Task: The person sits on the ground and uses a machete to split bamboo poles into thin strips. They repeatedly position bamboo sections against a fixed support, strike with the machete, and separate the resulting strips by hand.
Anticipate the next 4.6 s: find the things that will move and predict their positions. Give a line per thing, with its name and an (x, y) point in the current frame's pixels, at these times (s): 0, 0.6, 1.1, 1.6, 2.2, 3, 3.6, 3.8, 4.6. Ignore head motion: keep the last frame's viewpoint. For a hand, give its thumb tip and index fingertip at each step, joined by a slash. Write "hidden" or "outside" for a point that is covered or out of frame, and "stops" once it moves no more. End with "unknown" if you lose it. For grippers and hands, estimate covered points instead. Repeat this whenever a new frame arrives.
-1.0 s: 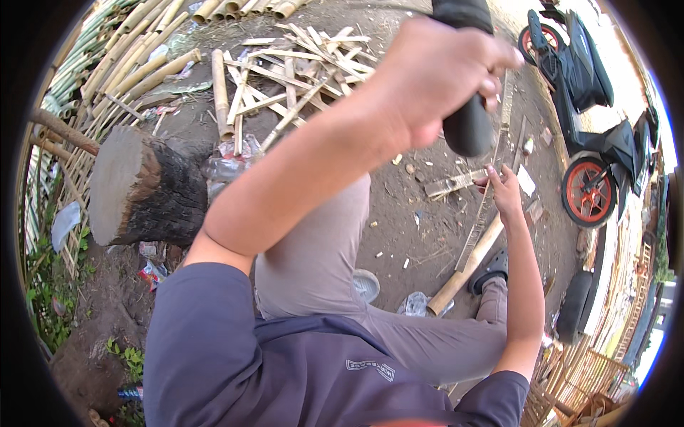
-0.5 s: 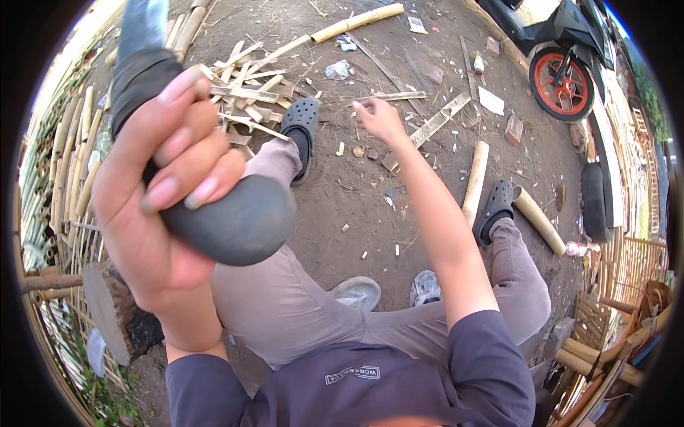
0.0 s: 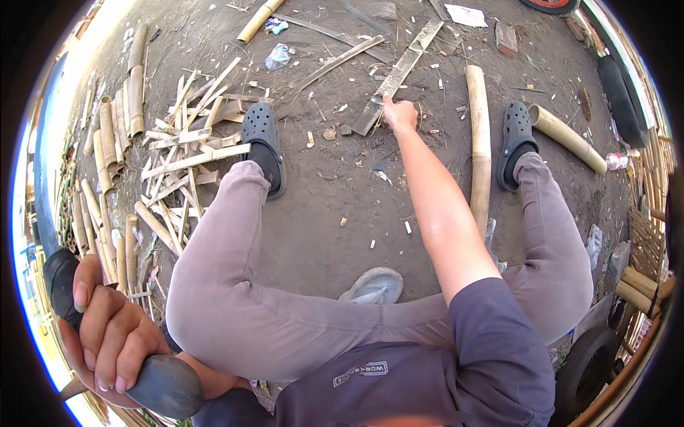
black-handled machete: (62, 275) (71, 244) (70, 240) (73, 244) (82, 234) (91, 241) (96, 247) (97, 243) (100, 252)
wide weathered bamboo slat: (400, 73) (395, 75) (379, 119) (360, 131) (367, 123) (367, 67) (349, 60) (338, 81) (370, 43)
left hand: (60, 307)/(72, 289) (68, 279)/(78, 266) (80, 267)/(92, 234) (88, 261)/(102, 234) (97, 250)/(111, 225) (119, 272)/(137, 235) (128, 288)/(150, 243) (127, 279)/(146, 239) (131, 288)/(156, 246)
right hand: (384, 98)/(393, 110) (375, 93)/(377, 112) (357, 155)/(357, 161) (354, 149)/(323, 159) (347, 150)/(337, 146) (347, 143)/(350, 139) (337, 134)/(332, 116) (337, 149)/(326, 137) (371, 115)/(374, 108)

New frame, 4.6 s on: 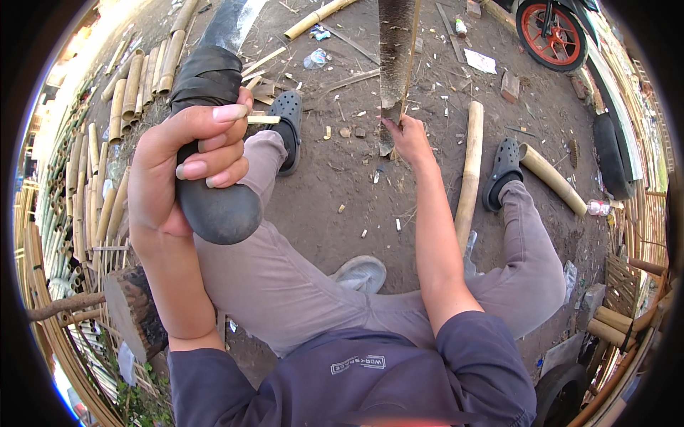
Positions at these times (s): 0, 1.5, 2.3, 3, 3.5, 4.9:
black-handled machete: (210, 73) (344, 81) (356, 78) (317, 11) (366, 60) (341, 71)
wide weathered bamboo slat: (395, 64) (397, 67) (402, 66) (396, 63) (390, 65) (410, 88)
left hand: (222, 105)/(249, 98) (366, 148)/(345, 131) (384, 143)/(351, 123) (387, 79)/(363, 70) (378, 114)/(367, 124) (314, 133)/(314, 106)

